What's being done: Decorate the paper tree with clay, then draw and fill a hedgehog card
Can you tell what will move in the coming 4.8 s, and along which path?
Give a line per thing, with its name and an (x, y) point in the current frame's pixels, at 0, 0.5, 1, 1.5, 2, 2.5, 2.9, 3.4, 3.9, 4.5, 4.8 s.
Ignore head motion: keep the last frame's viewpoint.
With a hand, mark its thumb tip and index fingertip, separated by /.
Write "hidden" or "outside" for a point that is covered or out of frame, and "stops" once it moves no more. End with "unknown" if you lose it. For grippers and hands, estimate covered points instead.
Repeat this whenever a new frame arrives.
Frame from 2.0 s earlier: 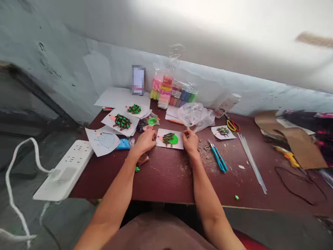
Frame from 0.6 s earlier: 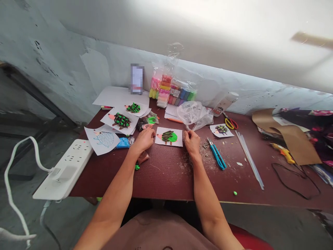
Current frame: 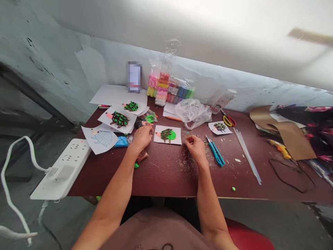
short brown twig piece: hidden hidden (190, 137) (182, 131) (174, 133) (172, 134) (171, 134) (171, 134) hidden hidden hidden
left hand: (149, 134)/(153, 133) (153, 139)/(154, 139) (155, 139)/(157, 139) stops
right hand: (187, 142)/(184, 141) (186, 147)/(183, 147) (190, 138)/(190, 139) (184, 132)/(180, 131) (177, 135)/(174, 135) (174, 135)/(171, 135) (174, 135)/(171, 135) (173, 135)/(170, 136) (177, 134)/(175, 134) (193, 136)/(194, 137) (192, 136)/(193, 137)

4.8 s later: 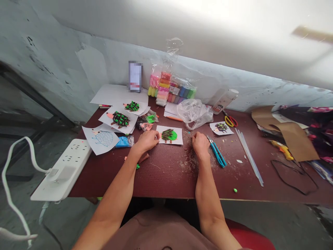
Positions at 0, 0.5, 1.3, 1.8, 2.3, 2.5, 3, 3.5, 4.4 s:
short brown twig piece: hidden (192, 140) (178, 135) (173, 136) (172, 136) (172, 136) (173, 137) hidden hidden
short brown twig piece: hidden hidden hidden hidden hidden hidden hidden (197, 137) (178, 135)
right hand: (193, 137)/(194, 137) (194, 139)/(194, 141) (178, 134)/(178, 134) (173, 135)/(172, 137) (173, 137)/(171, 137) (173, 137)/(170, 138) (175, 136)/(173, 136) (198, 136)/(197, 135) (179, 135)/(178, 136)

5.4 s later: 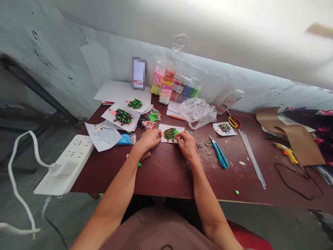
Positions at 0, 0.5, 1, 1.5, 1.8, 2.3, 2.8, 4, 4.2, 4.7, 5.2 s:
short brown twig piece: hidden hidden hidden hidden hidden hidden (193, 143) (176, 130) (176, 130) (176, 130) hidden
right hand: (176, 137)/(174, 138) (175, 137)/(173, 137) (174, 137)/(172, 138) (182, 135)/(180, 136) (202, 140)/(200, 140) (195, 141)/(196, 143) (195, 144)/(193, 144) (179, 130)/(177, 131) (178, 131)/(177, 131) (178, 131)/(176, 131) (190, 134)/(187, 132)

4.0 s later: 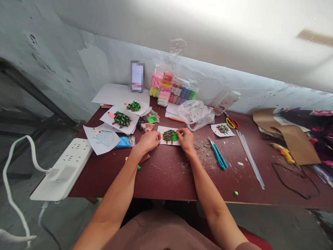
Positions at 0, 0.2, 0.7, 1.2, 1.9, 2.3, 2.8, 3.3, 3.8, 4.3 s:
short brown twig piece: hidden hidden hidden hidden (194, 143) (191, 137) (177, 133) stops
right hand: (177, 132)/(175, 132) (177, 132)/(175, 133) (177, 133)/(174, 133) (189, 135)/(186, 134) (196, 144)/(193, 143) (194, 140)/(190, 140) (178, 134)/(177, 134) (179, 134)/(176, 134) stops

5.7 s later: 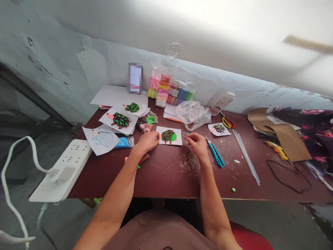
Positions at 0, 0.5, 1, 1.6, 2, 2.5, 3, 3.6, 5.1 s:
short brown twig piece: (185, 138) (178, 137) (181, 135) (179, 134) (178, 136) (175, 135) stops
right hand: (186, 138)/(186, 138) (179, 134)/(180, 136) (183, 137)/(181, 136) (179, 134)/(179, 138) (180, 135)/(176, 133) (176, 135)/(175, 136) (176, 135)/(174, 136) (175, 134)/(174, 136) (178, 136)/(175, 137)

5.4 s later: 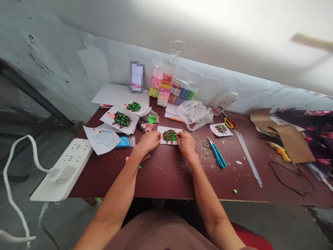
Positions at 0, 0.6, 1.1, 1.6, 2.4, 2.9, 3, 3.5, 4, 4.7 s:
short brown twig piece: hidden hidden hidden (202, 144) (188, 139) (177, 138) (177, 138) (176, 138) (175, 138) hidden
right hand: (178, 136)/(175, 137) (176, 135)/(175, 138) (188, 137)/(185, 137) (206, 145)/(201, 144) (189, 140)/(186, 136) (179, 138)/(176, 138) (178, 138)/(176, 138) (178, 137)/(175, 138) (177, 137)/(174, 139) (207, 143)/(204, 140)

